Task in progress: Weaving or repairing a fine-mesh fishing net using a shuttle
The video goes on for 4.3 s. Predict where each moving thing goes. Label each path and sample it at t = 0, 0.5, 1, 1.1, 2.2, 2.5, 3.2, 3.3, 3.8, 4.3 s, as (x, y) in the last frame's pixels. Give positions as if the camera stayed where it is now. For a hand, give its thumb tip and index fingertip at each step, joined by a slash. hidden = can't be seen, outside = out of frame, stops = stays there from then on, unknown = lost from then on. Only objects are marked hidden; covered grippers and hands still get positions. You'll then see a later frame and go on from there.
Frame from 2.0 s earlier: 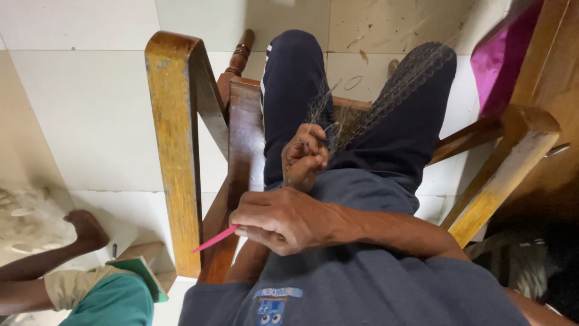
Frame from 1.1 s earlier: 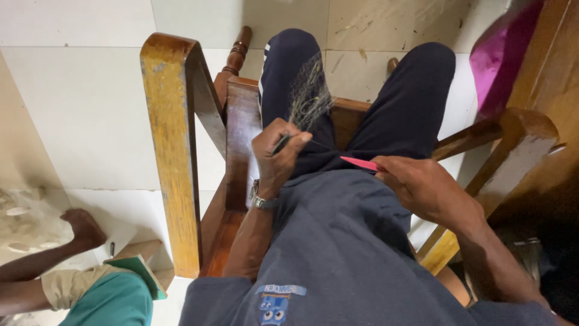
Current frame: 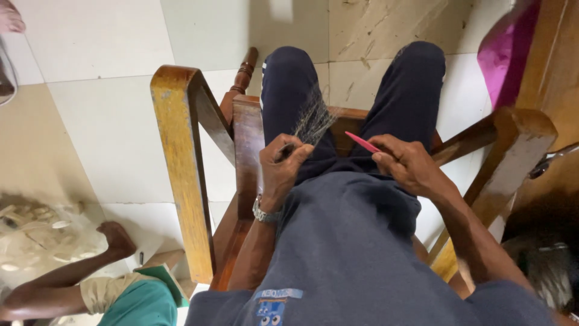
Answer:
pink netting shuttle: (373, 149) (374, 154) (376, 147) (375, 152) (535, 102) (361, 117) (289, 142) (286, 145) (301, 137) (280, 147)
fine-mesh fishing net: (314, 118) (316, 108) (313, 115) (318, 112) (330, 123) (318, 126) (277, 129) (273, 129) (276, 131) (270, 130)
left hand: (313, 144)/(305, 147) (315, 138)/(306, 140) (315, 138)/(307, 141) (314, 137)/(307, 141) (325, 147)/(318, 154) (303, 159)/(300, 165) (282, 175)/(280, 177) (280, 178)/(279, 179) (274, 175)/(271, 176) (274, 178)/(271, 178)
right hand: (375, 157)/(365, 146) (373, 158)/(382, 165) (379, 152)/(389, 160) (376, 155)/(389, 163) (543, 111)/(519, 80) (376, 119)/(363, 106) (294, 130)/(303, 135) (293, 132)/(304, 141) (322, 124)/(301, 128) (296, 133)/(297, 136)

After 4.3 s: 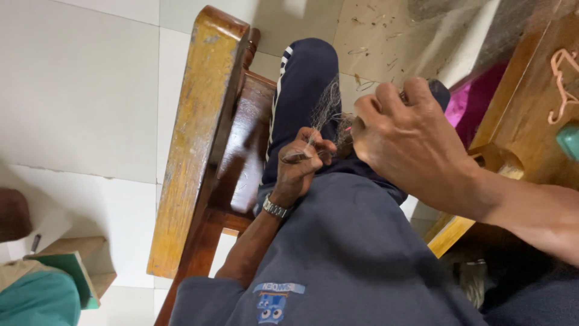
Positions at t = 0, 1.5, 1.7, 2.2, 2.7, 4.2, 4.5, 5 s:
pink netting shuttle: (353, 128) (327, 130) (321, 125) (175, 75) (159, 139) (389, 104) (357, 150) (358, 146)
fine-mesh fishing net: (329, 110) (340, 102) (337, 99) (346, 124) (343, 125) (344, 120) stops
left hand: (321, 161)/(316, 160) (319, 154)/(313, 156) (329, 155)/(319, 156) (315, 145)/(313, 140) (316, 149)/(317, 145) (329, 141)/(328, 147) (331, 140)/(331, 142) (334, 137)/(332, 138)
right hand: (379, 117)/(377, 120) (330, 128)/(330, 131) (324, 126)/(328, 128) (190, 84)/(179, 78) (169, 138)/(155, 133) (404, 106)/(403, 110) (363, 153)/(360, 149) (364, 149)/(361, 144)

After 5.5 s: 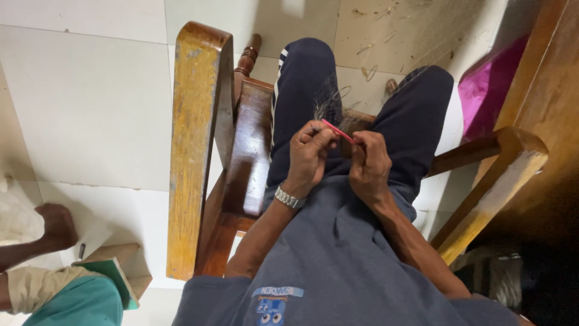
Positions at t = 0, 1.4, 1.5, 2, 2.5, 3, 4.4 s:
pink netting shuttle: (348, 139) (326, 143) (265, 243) (199, 321) (187, 287) (198, 290) (379, 176)
fine-mesh fishing net: (333, 107) (340, 106) (348, 128) (351, 147) (354, 160) (357, 151) (363, 144)
left hand: (332, 130)/(330, 131) (340, 146)/(337, 139) (333, 142)/(332, 147) (327, 176)/(327, 178) (335, 196)/(334, 192) (335, 187)/(333, 182) (342, 163)/(343, 166)
right hand: (358, 142)/(355, 134) (332, 149)/(323, 153) (287, 237)/(266, 235) (213, 321)/(189, 317) (201, 286)/(185, 278) (206, 285)/(187, 287) (395, 180)/(381, 173)

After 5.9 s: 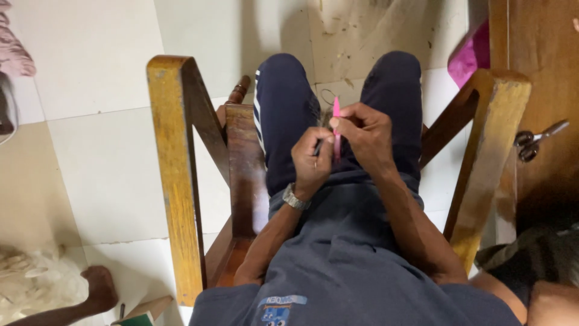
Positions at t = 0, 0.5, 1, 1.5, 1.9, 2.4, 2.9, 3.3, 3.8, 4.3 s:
pink netting shuttle: (337, 129) (355, 135) (349, 138) (336, 167) (343, 132) (323, 170) (258, 277) (235, 294) (304, 232) (327, 219)
left hand: (330, 134)/(334, 140) (327, 133)/(328, 140) (323, 135)/(325, 140) (321, 135)/(323, 141) (319, 136)/(321, 141) (320, 136)/(324, 142) (312, 145)/(314, 150) (310, 151)/(312, 159) (304, 154)/(308, 155) (296, 154)/(303, 161)
right hand: (333, 121)/(338, 117) (340, 133)/(339, 129) (354, 132)/(353, 136) (333, 165)/(331, 163) (346, 130)/(345, 127) (320, 169)/(312, 161) (265, 272)/(265, 274) (243, 293)/(236, 297) (302, 233)/(302, 242) (325, 222)/(320, 228)

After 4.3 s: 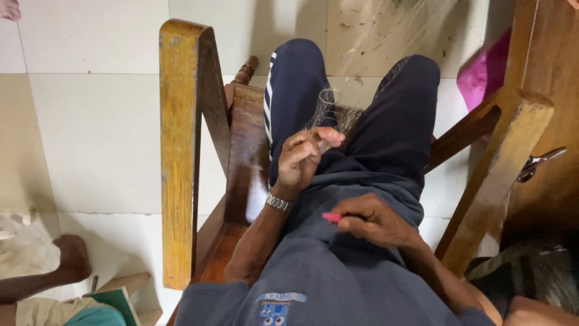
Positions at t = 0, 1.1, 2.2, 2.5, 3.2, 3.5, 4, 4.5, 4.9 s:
pink netting shuttle: (337, 218) (363, 185) (378, 139) (361, 143) (348, 115) (357, 120) (355, 119) (342, 120) (347, 126)
fine-mesh fishing net: (335, 116) (322, 108) (308, 71) (310, 87) (318, 99) (322, 100) (324, 98) (321, 97) (314, 99)
left hand: (310, 146)/(316, 155) (303, 132)/(308, 125) (289, 102)/(290, 105) (293, 122)/(295, 122) (312, 130)/(315, 131) (312, 132)/(318, 132) (309, 129)/(311, 131) (311, 136)/(310, 136) (304, 133)/(302, 130)
right hand: (336, 221)/(329, 226) (355, 190)/(349, 189) (368, 146)/(364, 141) (343, 149)/(341, 143) (331, 121)/(330, 123) (336, 126)/(336, 128) (333, 122)/(333, 126) (318, 126)/(317, 123) (324, 135)/(324, 136)

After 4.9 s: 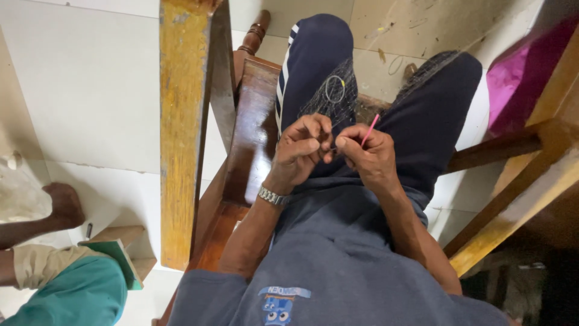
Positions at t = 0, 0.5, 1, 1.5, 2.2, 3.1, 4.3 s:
pink netting shuttle: (366, 137) (380, 129) (400, 130) (389, 118) (384, 121) (375, 148) (359, 142)
fine-mesh fishing net: (335, 101) (340, 103) (347, 92) (343, 82) (341, 77) (363, 107) (334, 110)
left hand: (319, 144)/(317, 137) (331, 140)/(338, 129) (335, 113)/(343, 110) (333, 117)/(347, 102) (343, 124)/(334, 82) (345, 141)/(355, 124) (317, 147)/(320, 149)
right hand: (339, 142)/(339, 143) (352, 127)/(350, 126) (373, 126)/(368, 127) (360, 123)/(357, 117) (352, 119)/(351, 120) (346, 140)/(349, 144) (326, 144)/(329, 145)

